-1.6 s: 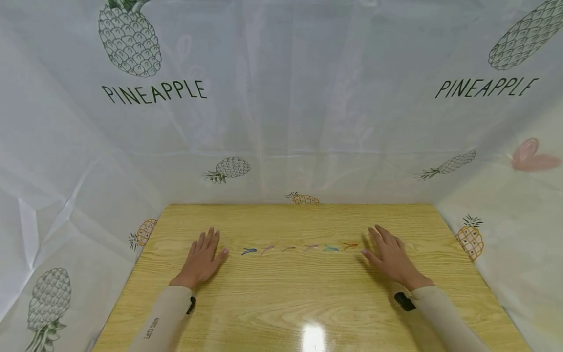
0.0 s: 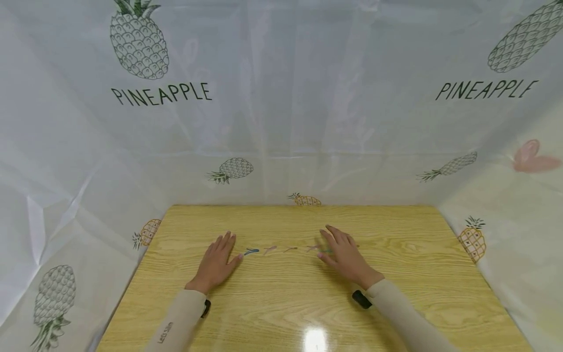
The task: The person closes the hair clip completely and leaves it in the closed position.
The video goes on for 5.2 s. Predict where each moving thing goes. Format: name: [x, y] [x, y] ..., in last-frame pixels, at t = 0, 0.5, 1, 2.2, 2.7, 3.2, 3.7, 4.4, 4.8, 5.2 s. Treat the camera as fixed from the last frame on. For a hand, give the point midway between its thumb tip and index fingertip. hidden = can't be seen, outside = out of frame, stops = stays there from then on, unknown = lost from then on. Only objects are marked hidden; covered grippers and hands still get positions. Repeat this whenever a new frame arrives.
blue hair clip: [252, 251] [252, 251] [252, 251] [252, 251] [252, 251] [252, 251] [251, 252] [256, 254] [266, 257] [275, 260]
left hand: [237, 249] [240, 256] [243, 258] [246, 259] [247, 259] [247, 259] [248, 260] [251, 258] [262, 260] [271, 266]
right hand: [322, 246] [303, 247] [286, 250] [259, 253] [256, 254] [256, 254] [256, 256] [261, 258] [271, 262] [281, 266]

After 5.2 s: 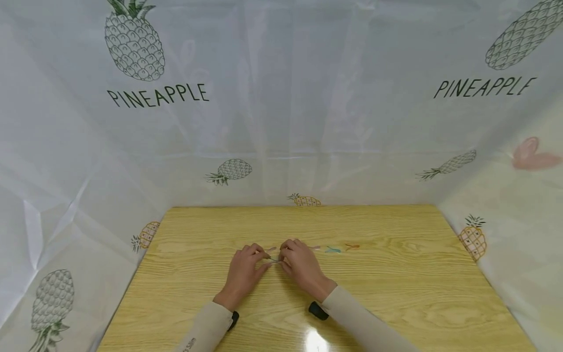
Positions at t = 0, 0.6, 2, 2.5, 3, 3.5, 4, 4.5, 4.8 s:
blue hair clip: [274, 261] [281, 265] [288, 277] [289, 280] [291, 284] [293, 289] [294, 293] [291, 291] [291, 287]
left hand: [271, 267] [277, 273] [283, 285] [284, 288] [286, 292] [286, 298] [288, 302] [287, 298] [287, 297]
right hand: [281, 267] [287, 271] [296, 282] [296, 286] [297, 290] [298, 296] [298, 300] [297, 297] [296, 294]

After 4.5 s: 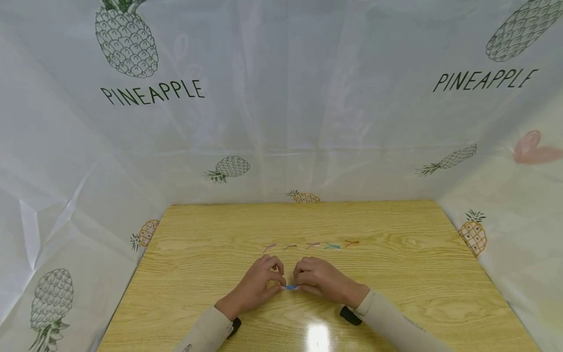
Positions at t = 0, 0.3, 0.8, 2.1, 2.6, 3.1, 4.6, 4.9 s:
blue hair clip: [290, 287] [290, 284] [288, 280] [262, 270] [257, 268] [257, 264] stops
left hand: [286, 294] [286, 294] [285, 290] [259, 277] [256, 274] [256, 269] [264, 256] [265, 255]
right hand: [296, 294] [295, 291] [292, 285] [264, 275] [260, 273] [259, 268] [271, 250] [273, 248]

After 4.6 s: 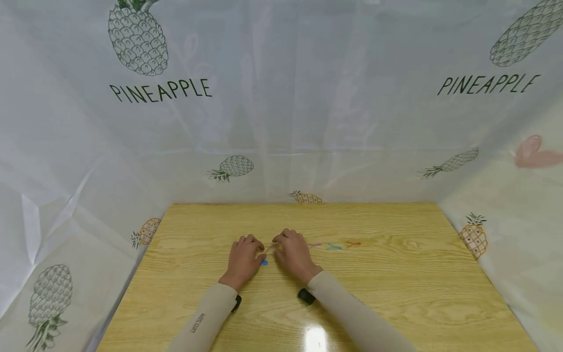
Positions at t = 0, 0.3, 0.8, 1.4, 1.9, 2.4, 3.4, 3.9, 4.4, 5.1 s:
pink hair clip: [270, 247] [270, 247] [271, 247] [270, 248] [273, 249] [275, 253] [277, 262] [277, 269] [278, 275] [279, 282]
left hand: [266, 256] [267, 256] [269, 255] [267, 255] [267, 251] [271, 256] [275, 270] [274, 277] [275, 282] [275, 289]
right hand: [273, 250] [275, 248] [276, 249] [276, 250] [278, 253] [281, 259] [283, 267] [284, 275] [284, 280] [283, 288]

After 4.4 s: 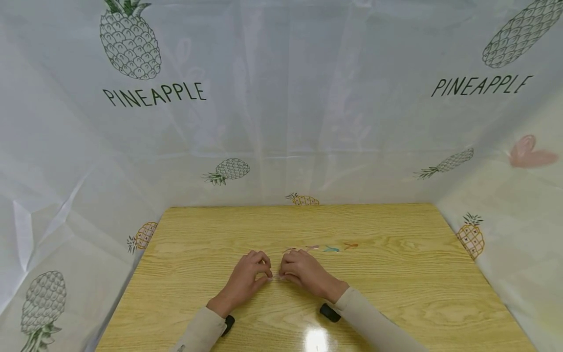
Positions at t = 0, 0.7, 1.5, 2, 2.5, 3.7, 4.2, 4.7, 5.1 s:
pink hair clip: [275, 279] [276, 286] [271, 282] [265, 276] [258, 274] stops
left hand: [272, 285] [272, 292] [269, 290] [260, 283] [255, 280] stops
right hand: [282, 283] [280, 291] [275, 288] [270, 281] [261, 280] stops

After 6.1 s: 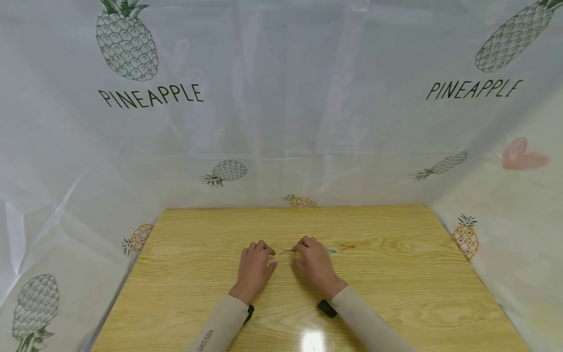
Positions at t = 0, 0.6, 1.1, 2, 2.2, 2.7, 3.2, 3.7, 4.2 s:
yellow hair clip: [286, 251] [286, 251] [284, 252] [286, 255] [287, 258] [287, 267] [286, 274] [285, 278] [284, 281]
left hand: [277, 264] [281, 260] [281, 260] [285, 260] [286, 260] [286, 271] [286, 277] [284, 283] [282, 287]
right hand: [294, 259] [297, 254] [290, 254] [291, 260] [292, 262] [293, 272] [292, 279] [292, 283] [290, 286]

